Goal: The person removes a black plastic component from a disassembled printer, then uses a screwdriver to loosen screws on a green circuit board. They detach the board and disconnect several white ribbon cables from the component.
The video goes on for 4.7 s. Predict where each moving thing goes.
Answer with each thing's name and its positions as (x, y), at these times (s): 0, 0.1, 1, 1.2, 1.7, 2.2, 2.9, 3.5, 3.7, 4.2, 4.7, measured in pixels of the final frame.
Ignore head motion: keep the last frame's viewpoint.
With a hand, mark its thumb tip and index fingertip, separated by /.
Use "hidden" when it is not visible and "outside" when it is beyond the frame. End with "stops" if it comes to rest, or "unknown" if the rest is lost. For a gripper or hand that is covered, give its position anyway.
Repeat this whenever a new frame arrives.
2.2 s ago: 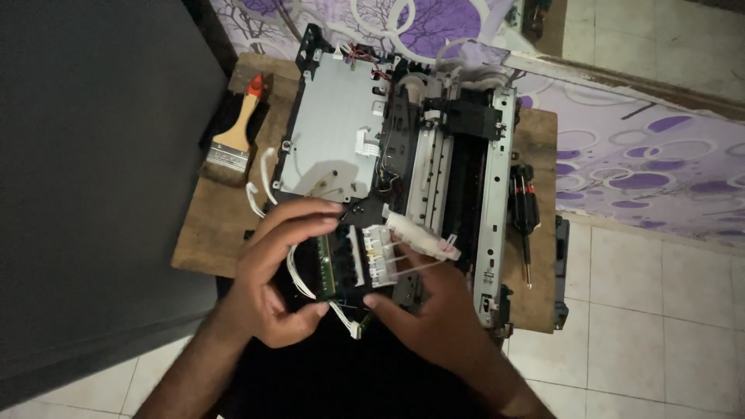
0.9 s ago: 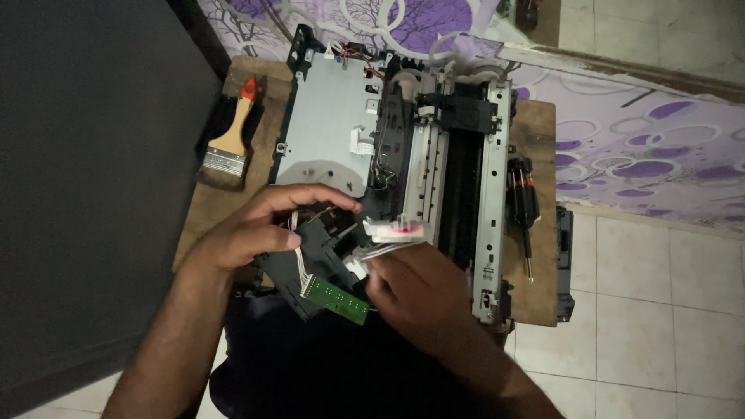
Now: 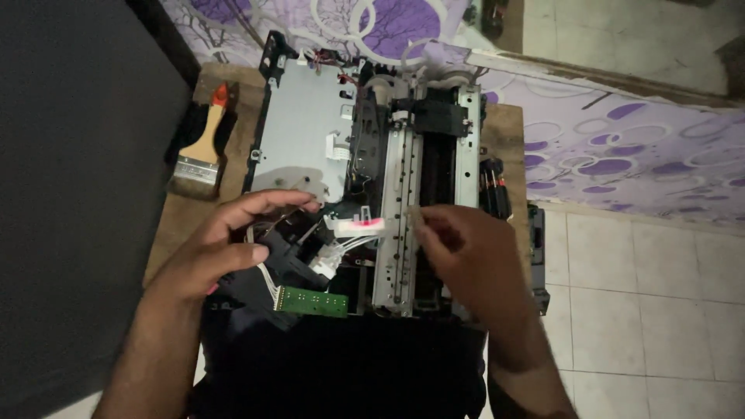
black plastic assembly with white ink tubes: (291, 258) (288, 262) (289, 282) (296, 274) (299, 276) (309, 272) (324, 276) (313, 264) (315, 271) stops
green circuit board: (313, 303) (310, 308) (317, 315) (319, 299) (325, 304) (336, 280) (333, 295) (297, 294) (302, 301) (299, 311) (303, 304)
black and red multi-bit screwdriver: (496, 190) (496, 190) (496, 190) (496, 190) (496, 190) (496, 190) (496, 190) (496, 190) (496, 190) (495, 188) (611, 199)
small metal plate: (413, 218) (398, 210) hidden hidden hidden hidden hidden hidden hidden (375, 210) (375, 210)
left hand: (267, 252)/(306, 198) (265, 256)/(303, 202) (269, 267)/(308, 213) (271, 264)/(304, 206) (280, 261)/(301, 196) (290, 255)/(306, 199) (356, 341)/(282, 207) (322, 300)/(274, 209) (319, 304)/(276, 212) (318, 314)/(279, 218) (323, 314)/(291, 219)
right hand: (416, 233)/(415, 211) (402, 217)/(402, 207) (302, 350)/(335, 286) (314, 324)/(332, 276) (326, 320)/(343, 279) (335, 321)/(362, 267) (323, 328)/(363, 271) (531, 215)/(540, 192) (487, 200)/(511, 184) (487, 191)/(492, 184) (656, 205)/(609, 174)

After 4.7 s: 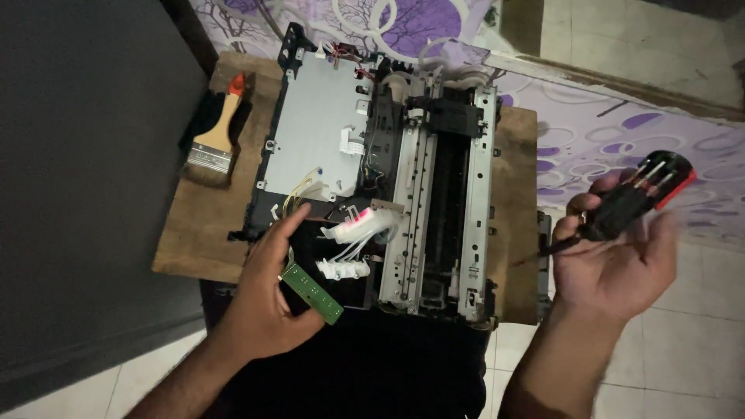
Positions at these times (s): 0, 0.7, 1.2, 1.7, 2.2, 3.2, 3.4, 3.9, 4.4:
black and red multi-bit screwdriver: (629, 204) (508, 174) (440, 159) (421, 164) (422, 164) (527, 177) (538, 178) (529, 178) (455, 181)
left hand: (330, 304)/(304, 208) (341, 297)/(313, 207) (340, 297)/(310, 206) (338, 296)/(311, 204) (337, 295)/(305, 201) (340, 300)/(333, 221) stops
right hand: (672, 214)/(625, 180) (495, 227)/(508, 152) (427, 221)/(430, 172) (415, 216)/(427, 172) (422, 220)/(438, 166) (517, 211)/(572, 146) (568, 213)/(570, 147) (498, 219)/(522, 170) (419, 219)/(461, 156)

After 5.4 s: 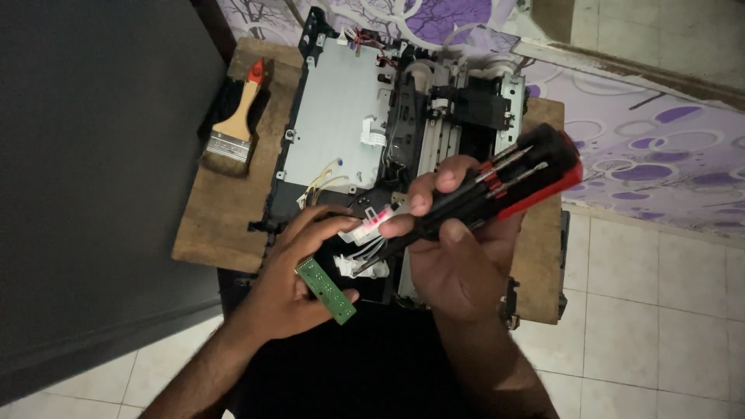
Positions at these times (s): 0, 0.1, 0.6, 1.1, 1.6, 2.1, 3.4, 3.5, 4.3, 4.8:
green circuit board: (326, 290) (326, 290) (326, 290) (325, 291) (325, 294) (326, 293) (321, 294) (322, 294) (313, 295) (311, 291)
black and red multi-bit screwdriver: (491, 189) (490, 189) (488, 185) (487, 195) (474, 190) (493, 214) (478, 212) (481, 218) (487, 226) (489, 238)
right hand: (448, 222)/(486, 164) (447, 220)/(491, 156) (447, 216)/(492, 154) (490, 207)/(464, 136) (487, 201)/(539, 126) (591, 212)/(544, 150) (580, 189)/(544, 133) (582, 194)/(537, 150) (595, 202)/(545, 155) (594, 250)/(538, 181)

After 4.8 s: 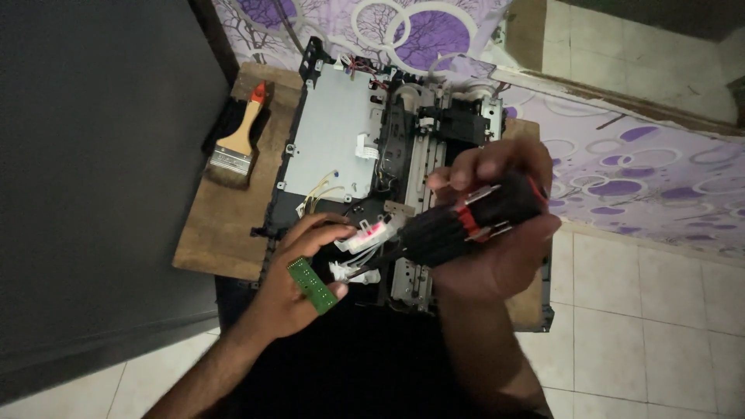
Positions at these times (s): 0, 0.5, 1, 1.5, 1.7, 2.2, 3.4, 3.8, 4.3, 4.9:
black plastic assembly with white ink tubes: (338, 269) (337, 269) (337, 268) (337, 269) (339, 269) (338, 271) (317, 276) (308, 289) (327, 274) (333, 272)
green circuit board: (312, 285) (310, 284) (308, 278) (307, 276) (314, 272) (332, 256) (315, 258) (311, 269) (308, 322) (311, 315)
black and red multi-bit screwdriver: (468, 221) (471, 222) (467, 220) (464, 202) (471, 204) (466, 202) (352, 255) (353, 295) (357, 355) (481, 197)
left hand: (344, 285)/(351, 230) (346, 280)/(350, 233) (345, 273)/(351, 231) (344, 269)/(350, 234) (346, 272)/(353, 234) (343, 269)/(349, 231) (343, 271)/(343, 233) (347, 312)/(348, 243) (322, 285)/(345, 235) (336, 287)/(348, 233)
right hand: (549, 223)/(506, 174) (569, 220)/(514, 165) (557, 188)/(513, 162) (531, 169)/(505, 98) (534, 187)/(514, 159) (556, 179)/(502, 121) (362, 270)/(355, 235) (355, 311)/(354, 299) (344, 375)/(337, 330) (446, 221)/(484, 165)

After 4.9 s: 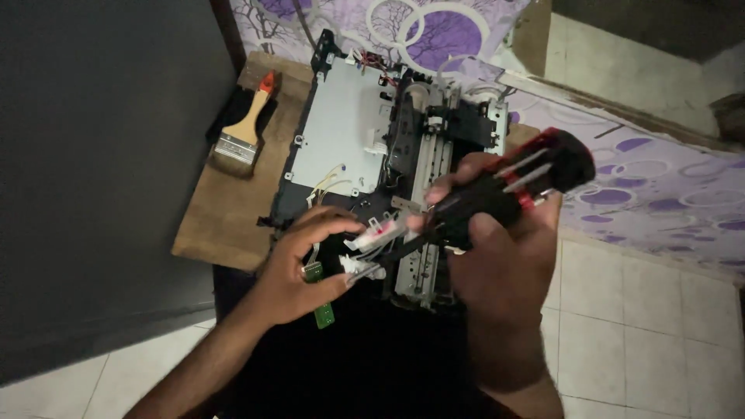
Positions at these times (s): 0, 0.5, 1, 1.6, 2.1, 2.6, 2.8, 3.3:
black and red multi-bit screwdriver: (503, 192) (492, 198) (497, 203) (493, 207) (484, 211) stops
left hand: (347, 278)/(361, 225) (343, 292)/(367, 229) (359, 279)/(369, 231) (354, 284)/(368, 232) (349, 289)/(365, 231) (349, 289)/(368, 230) (344, 291)/(365, 232) (315, 292)/(362, 237)
right hand: (468, 214)/(505, 161) (470, 219)/(500, 172) (468, 220)/(534, 164) (463, 225)/(527, 165) (496, 216)/(497, 175) (513, 230)/(557, 157) (508, 222)/(540, 168) (511, 224)/(548, 161)

